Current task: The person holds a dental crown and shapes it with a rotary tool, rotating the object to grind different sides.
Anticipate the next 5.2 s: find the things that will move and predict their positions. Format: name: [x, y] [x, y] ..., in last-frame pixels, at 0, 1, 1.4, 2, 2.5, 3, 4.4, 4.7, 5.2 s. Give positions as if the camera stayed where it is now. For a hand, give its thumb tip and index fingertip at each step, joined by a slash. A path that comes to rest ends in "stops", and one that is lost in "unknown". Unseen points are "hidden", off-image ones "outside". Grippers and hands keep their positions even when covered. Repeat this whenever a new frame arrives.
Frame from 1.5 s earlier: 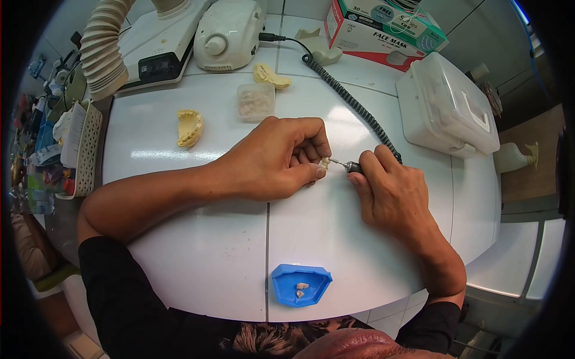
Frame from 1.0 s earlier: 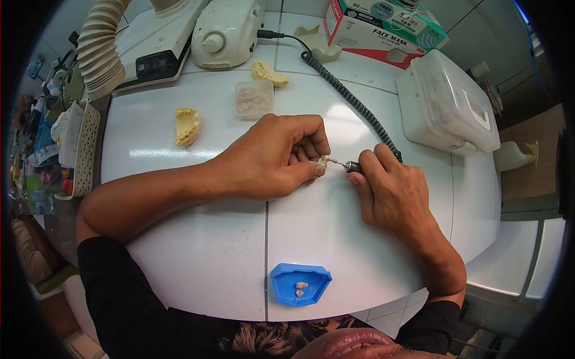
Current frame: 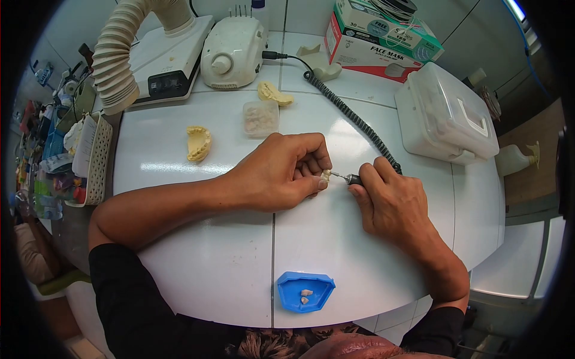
left hand: [322, 184]/[322, 173] [321, 185]/[321, 173] [325, 188]/[321, 175] [327, 189]/[321, 176] [328, 177]/[328, 163] [325, 180]/[335, 162] [326, 190]/[329, 171] [327, 191]/[329, 174] [327, 192]/[330, 178]

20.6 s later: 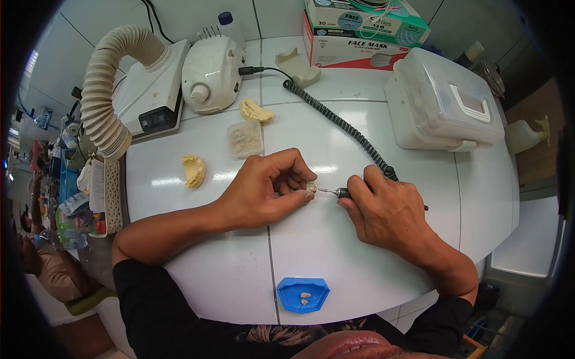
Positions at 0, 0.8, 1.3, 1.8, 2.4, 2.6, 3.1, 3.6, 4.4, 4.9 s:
left hand: [309, 198]/[306, 183] [309, 197]/[303, 189] [307, 202]/[304, 200] [306, 203]/[298, 200] [307, 200]/[301, 201] [307, 200]/[301, 199] [304, 200]/[299, 200] [303, 199]/[294, 197] [308, 198]/[300, 194] [309, 194]/[318, 182]

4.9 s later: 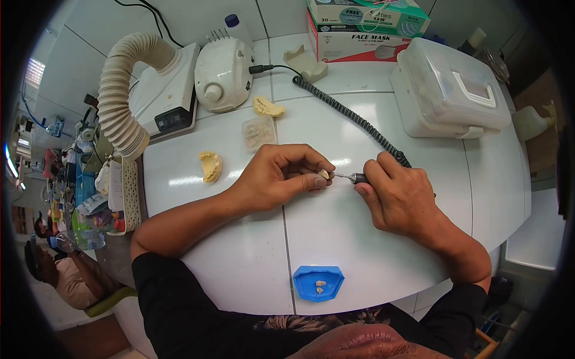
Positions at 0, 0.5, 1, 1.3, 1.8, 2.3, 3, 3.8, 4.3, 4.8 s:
left hand: [322, 183]/[330, 171] [320, 186]/[320, 177] [320, 188]/[320, 178] [320, 187]/[328, 173] [327, 193]/[325, 178] stops

